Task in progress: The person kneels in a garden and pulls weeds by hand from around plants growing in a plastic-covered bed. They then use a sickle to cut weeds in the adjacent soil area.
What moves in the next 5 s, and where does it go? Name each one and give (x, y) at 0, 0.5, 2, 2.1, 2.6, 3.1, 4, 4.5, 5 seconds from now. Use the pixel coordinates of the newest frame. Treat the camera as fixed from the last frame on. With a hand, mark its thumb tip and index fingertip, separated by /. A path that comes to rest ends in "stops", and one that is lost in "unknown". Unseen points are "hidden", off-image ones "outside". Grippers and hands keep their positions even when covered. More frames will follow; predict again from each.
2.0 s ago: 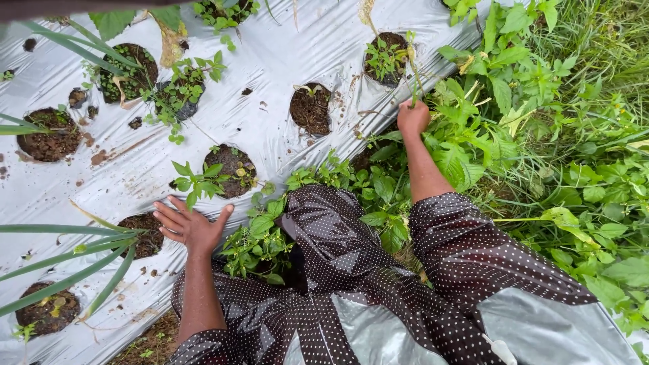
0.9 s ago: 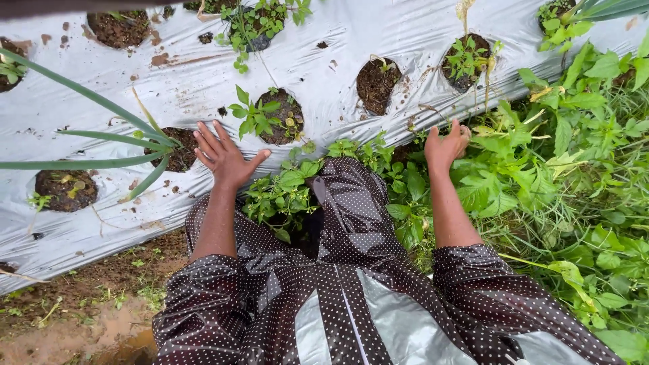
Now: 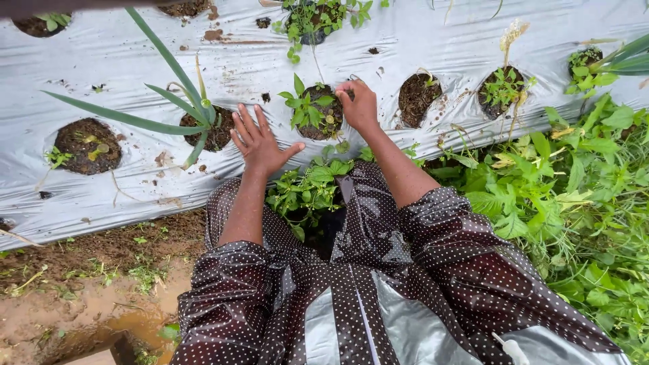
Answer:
left hand: (307, 145)/(255, 107) (305, 145)/(253, 106) (258, 112)/(248, 97) (254, 107)/(245, 94) (258, 108)/(249, 95) stops
right hand: (337, 90)/(338, 89) (320, 85)/(316, 80) (401, 148)/(398, 134) (385, 134)/(385, 117) (340, 43)/(365, 12) (339, 19)/(342, 22) (341, 11)/(339, 13) (335, 14)/(335, 5) (337, 7)/(340, 12)

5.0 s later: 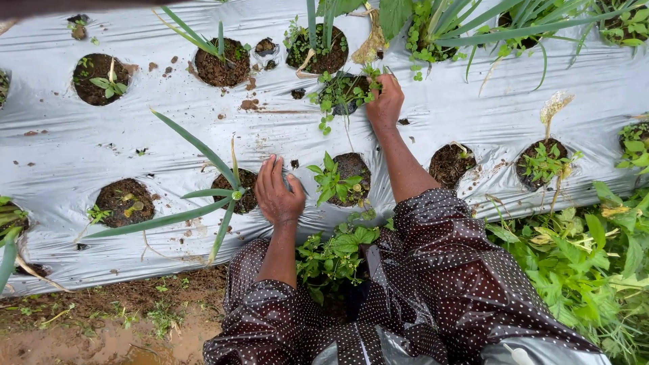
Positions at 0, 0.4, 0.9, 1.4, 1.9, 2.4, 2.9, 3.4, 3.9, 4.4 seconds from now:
sprawling small-leaved weed clump: (344, 93) (343, 94) (339, 91) (344, 88) (347, 92) (348, 93) (341, 95) (342, 90) (335, 91) (365, 78)
right hand: (371, 81)/(374, 86) (362, 90)/(359, 88) (346, 98)/(357, 84) (373, 78)/(368, 76) (370, 84)/(385, 69) (375, 87)/(376, 83) (359, 105)/(359, 98) (360, 89)/(362, 80) (337, 94)/(343, 99) (362, 83)/(367, 84)

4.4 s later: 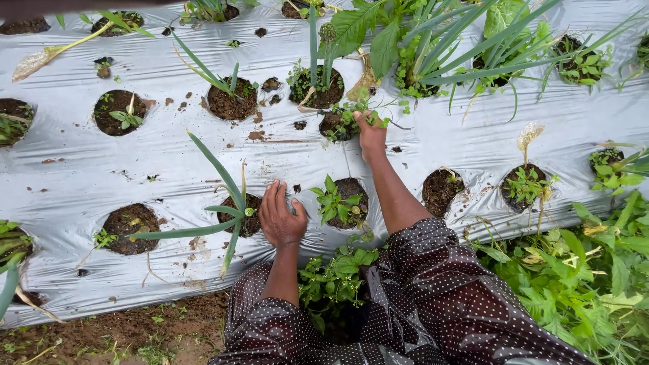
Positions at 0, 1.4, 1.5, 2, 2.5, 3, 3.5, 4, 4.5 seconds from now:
sprawling small-leaved weed clump: (359, 112) (469, 292) (477, 323) hidden hidden hidden hidden hidden hidden
right hand: (356, 116)/(360, 117) (472, 297)/(472, 299) (474, 342)/(474, 338) (450, 254)/(444, 249) (357, 126)/(361, 119) (351, 119)/(354, 123) (338, 116)/(344, 116) (402, 170)/(401, 171) (488, 326)/(491, 317)

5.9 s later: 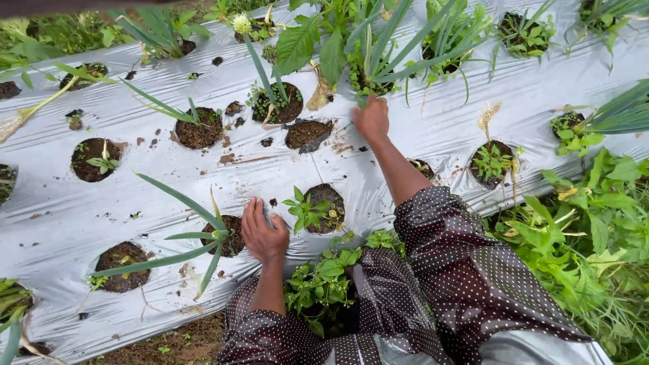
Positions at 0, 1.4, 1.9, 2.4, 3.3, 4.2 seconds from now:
handful of leafy green weeds: (367, 88) (363, 77) (371, 85) (381, 87) (376, 84) (407, 97)
right hand: (353, 109)/(369, 98) (347, 74)/(348, 77) (365, 82)/(360, 83) (384, 96)/(388, 87) (370, 87)/(378, 84) (397, 94)/(393, 98)

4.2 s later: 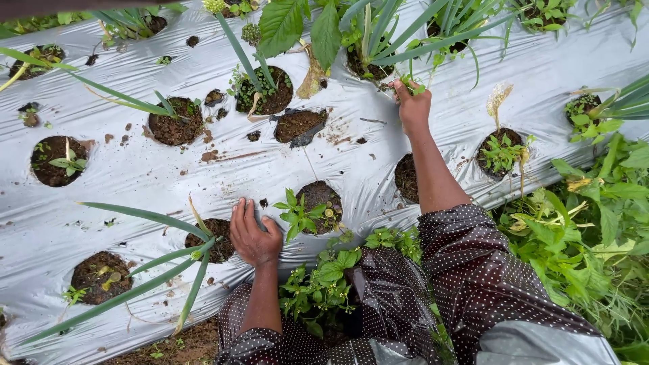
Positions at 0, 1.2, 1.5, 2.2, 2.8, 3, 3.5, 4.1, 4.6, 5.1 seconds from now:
handful of leafy green weeds: (408, 84) (405, 65) (384, 69) (389, 76) (354, 98) (350, 75) (340, 52) (343, 60) (313, 60) (336, 80)
right hand: (397, 81)/(392, 85) (402, 65)/(419, 56) (393, 74)/(396, 51) (403, 89)/(387, 64) (354, 93)/(347, 78) (357, 86)/(355, 53) (347, 64)/(354, 39) (349, 71)/(342, 51) (320, 72)/(319, 55) (322, 73)/(320, 74)

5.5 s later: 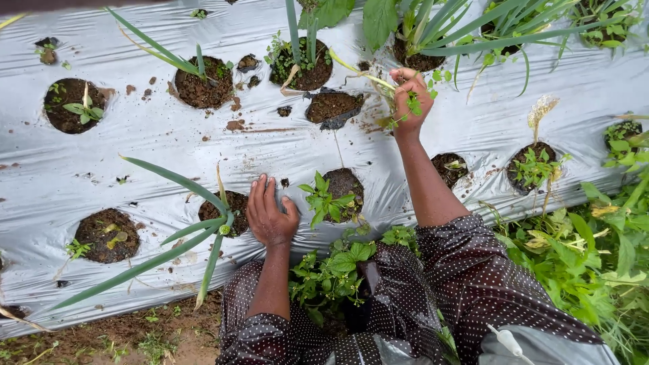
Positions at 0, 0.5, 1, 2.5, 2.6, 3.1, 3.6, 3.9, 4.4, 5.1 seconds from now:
handful of leafy green weeds: (410, 103) (502, 208) (495, 310) hidden hidden hidden hidden hidden hidden hidden
withered tan onion leaf: (381, 91) (472, 220) hidden hidden hidden hidden hidden hidden hidden hidden
small round-leaved weed sprig: (280, 57) (280, 57) (280, 57) (280, 57) (280, 57) (280, 57) (280, 57) (285, 55) (276, 55) (283, 131)
left hand: (282, 198)/(271, 180) (281, 199)/(272, 181) (284, 202)/(272, 183) (282, 202)/(268, 183) (283, 199)/(270, 181) (276, 93)/(254, 67) (286, 62)/(262, 24) (288, 64)/(276, 34) (276, 63)/(267, 42) (276, 139)/(271, 127)
right hand: (399, 90)/(394, 96) (485, 183)/(486, 199) (488, 308)/(484, 309) (371, 168)/(374, 148) stops

